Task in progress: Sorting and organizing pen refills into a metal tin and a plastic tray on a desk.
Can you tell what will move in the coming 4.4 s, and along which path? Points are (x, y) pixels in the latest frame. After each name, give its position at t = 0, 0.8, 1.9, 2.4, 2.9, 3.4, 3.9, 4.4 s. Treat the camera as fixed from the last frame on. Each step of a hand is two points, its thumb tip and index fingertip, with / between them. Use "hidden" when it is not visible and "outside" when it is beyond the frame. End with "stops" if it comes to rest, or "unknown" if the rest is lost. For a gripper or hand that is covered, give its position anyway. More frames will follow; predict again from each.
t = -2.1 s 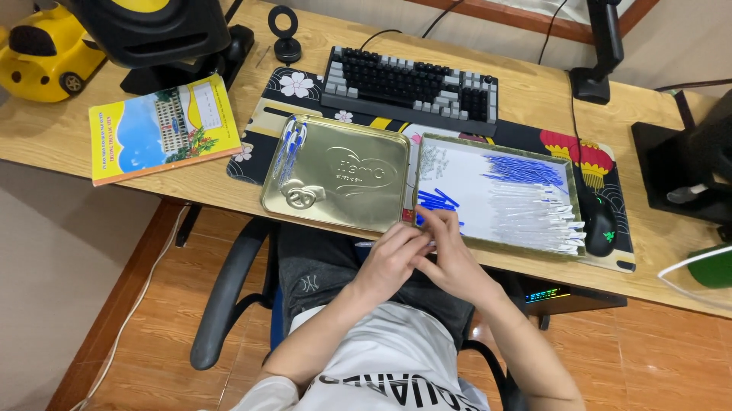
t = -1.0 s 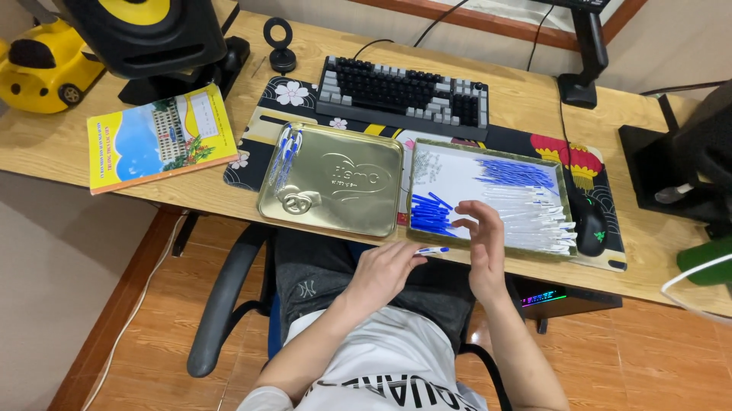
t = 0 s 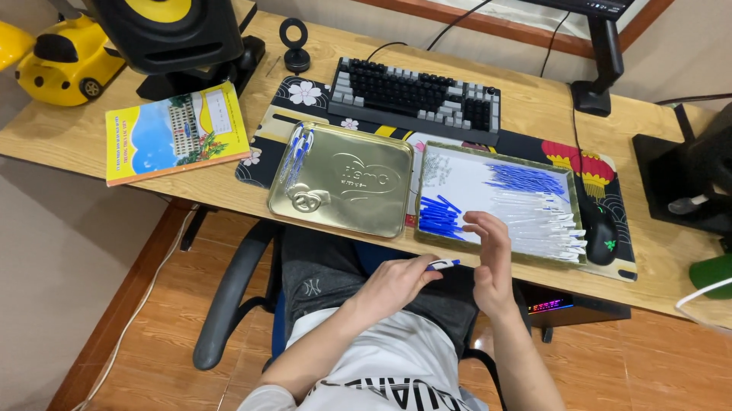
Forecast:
assembled blue and white pen: (440, 265) (436, 258) (311, 139) (310, 143) (310, 143) hidden hidden hidden
left hand: (438, 273)/(438, 258) (438, 264)/(438, 250) (329, 157)/(324, 156) (418, 248)/(425, 223) (424, 246)/(425, 221) (417, 238)/(425, 222) (419, 235)/(426, 222) (417, 222)/(437, 218)
right hand: (483, 270)/(476, 218) (458, 266)/(454, 228) (484, 235)/(479, 228) (458, 227)/(456, 221) (455, 230)/(452, 228) (521, 214)/(517, 211) (520, 207)/(521, 201) (440, 241)/(437, 236)

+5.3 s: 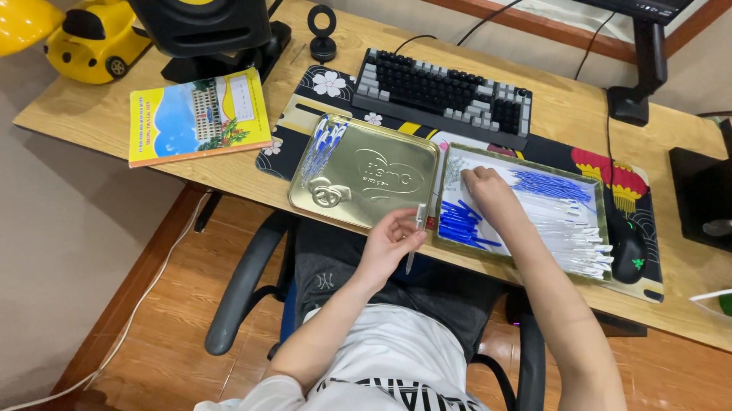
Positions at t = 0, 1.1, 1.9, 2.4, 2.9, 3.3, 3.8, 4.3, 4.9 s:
clear pen barrel with white clip: (415, 236) (432, 253) (426, 251) (428, 252) (424, 247) stops
black computer mouse: (628, 250) (628, 250) (628, 250) (640, 229) (626, 237) (626, 238) (626, 237) (622, 238) (642, 236)
left hand: (426, 236)/(418, 210) (438, 261)/(447, 238) (432, 258)/(441, 236) (434, 260)/(444, 243) (426, 247)/(436, 238) (427, 250)/(434, 240) (426, 250)/(434, 242) (426, 251)/(433, 243) (428, 253)/(430, 247)
right hand: (475, 186)/(465, 176) (451, 248)/(456, 242) (503, 228)/(498, 219) (633, 216)/(646, 207) (618, 229)/(636, 218) (618, 228)/(634, 219) (616, 229)/(635, 221) (607, 236)/(622, 220) (642, 220)/(647, 214)

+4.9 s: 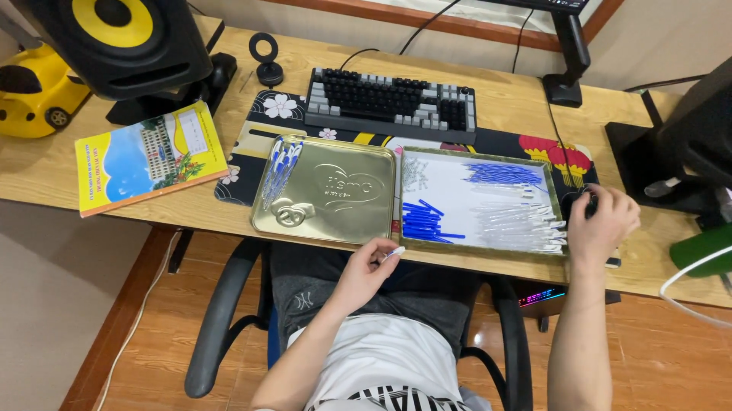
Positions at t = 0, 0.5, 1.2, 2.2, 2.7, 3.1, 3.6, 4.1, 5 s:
clear pen barrel with white clip: (391, 255) (391, 241) (373, 196) (400, 248) (402, 257) (386, 254) (383, 251) (396, 253) (379, 250)
black computer mouse: (587, 209) (580, 229) (580, 229) (580, 229) (580, 229) (580, 229) (580, 229) (580, 229) (570, 214)
thin blue ink refill: hidden hidden (472, 180) (439, 244) (422, 251) hidden hidden hidden hidden
blue plastic pen plunger: hidden hidden hidden hidden hidden (425, 215) (423, 225) (421, 238) (390, 237)
left hand: (396, 257)/(398, 251) (388, 242)/(394, 238) (359, 177)/(358, 170) (415, 250)/(418, 242) (417, 259)/(417, 248) (403, 250)/(407, 241) (399, 246)/(401, 235) (406, 253)/(409, 241) (390, 251)/(388, 227)
right hand: (588, 194)/(591, 188) (493, 180)/(492, 172) (474, 183)/(477, 180) (440, 244)/(436, 243) (454, 207)/(441, 192) (428, 216)/(423, 208) (425, 231)/(417, 220) (412, 246)/(414, 237) (585, 195)/(577, 201)

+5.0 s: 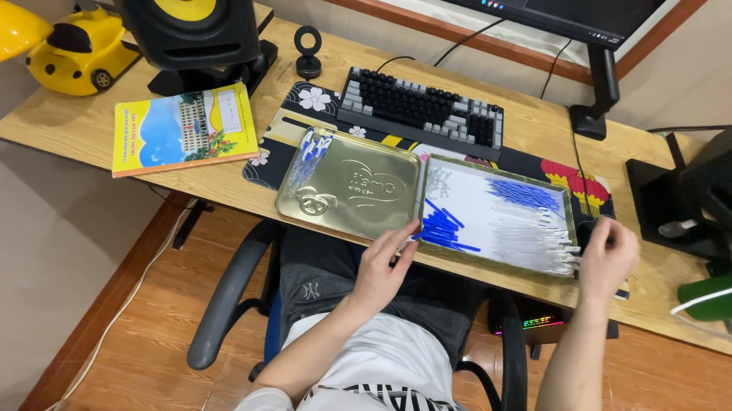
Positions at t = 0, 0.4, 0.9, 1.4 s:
clear pen barrel with white clip: (404, 244) (393, 247) (381, 259) (386, 267)
blue plastic pen plunger: (416, 233) (410, 224) (394, 249) (392, 264)
left hand: (414, 247)/(416, 222) (404, 245)/(400, 218) (401, 252)/(394, 262) (411, 259)/(401, 276)
right hand: (606, 220)/(597, 225) (585, 246)/(597, 229) stops

